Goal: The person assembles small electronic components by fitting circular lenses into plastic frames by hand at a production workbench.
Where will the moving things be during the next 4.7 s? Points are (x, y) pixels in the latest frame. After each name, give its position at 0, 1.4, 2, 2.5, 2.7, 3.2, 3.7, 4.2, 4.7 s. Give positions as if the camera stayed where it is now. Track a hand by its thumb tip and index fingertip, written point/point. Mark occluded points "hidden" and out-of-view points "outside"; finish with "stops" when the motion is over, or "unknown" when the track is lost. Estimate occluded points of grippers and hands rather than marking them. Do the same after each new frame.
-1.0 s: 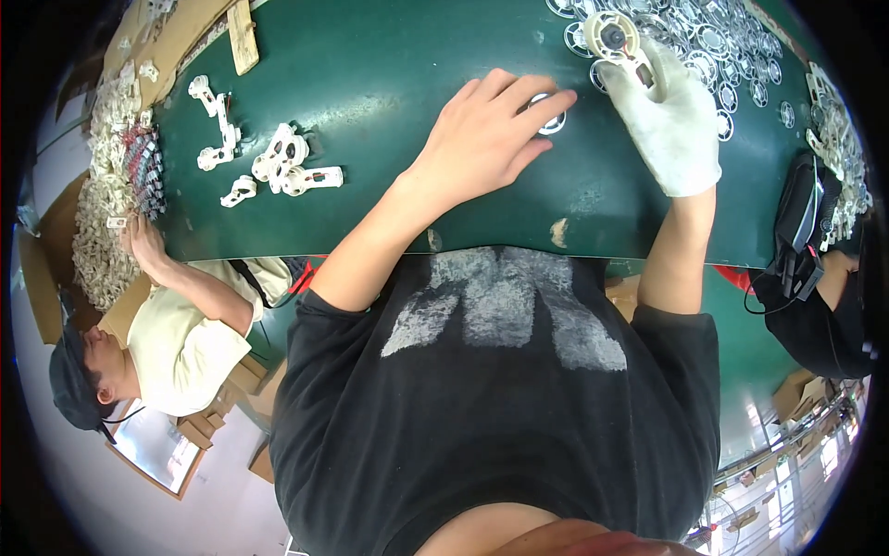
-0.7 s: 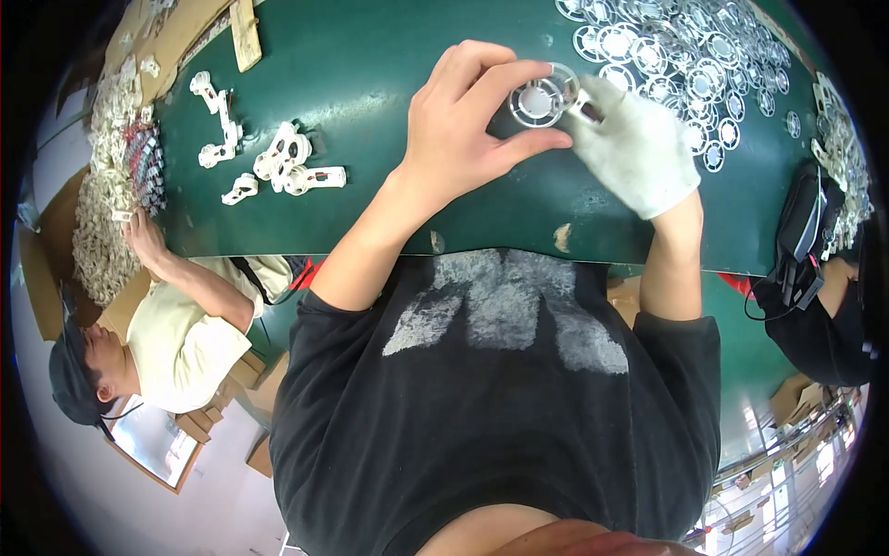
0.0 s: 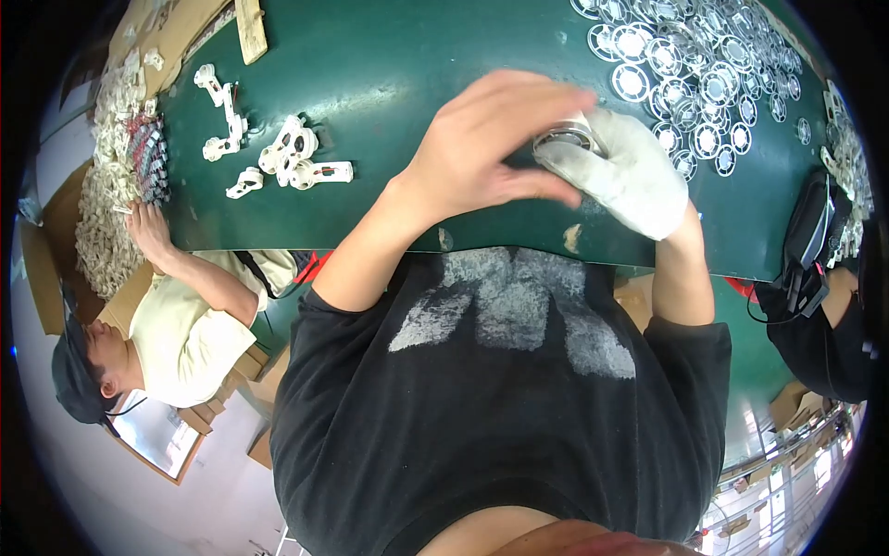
white plastic frame with round head: hidden (251, 41) (722, 38) (694, 32) (686, 29) (565, 97) (561, 120) (555, 131) (529, 36)
round silver spoked lens: hidden hidden hidden hidden (589, 112) (521, 106) (537, 117) (527, 58) (516, 8)
left hand: (575, 184)/(583, 97) (244, 29)/(226, 24) (596, 118)/(595, 86) (604, 109)/(637, 92) (584, 134)/(608, 105) (539, 137)/(521, 78) (550, 146)/(547, 81) (569, 159)/(580, 120) outside/(520, 1)
right hand: (540, 149)/(540, 139) (548, 129)/(553, 87) (700, 49)/(694, 41) (668, 51)/(668, 44) (660, 50)/(662, 40) (577, 109)/(580, 85) (558, 149)/(552, 127) (544, 142)/(542, 127) (526, 119)/(532, 73)

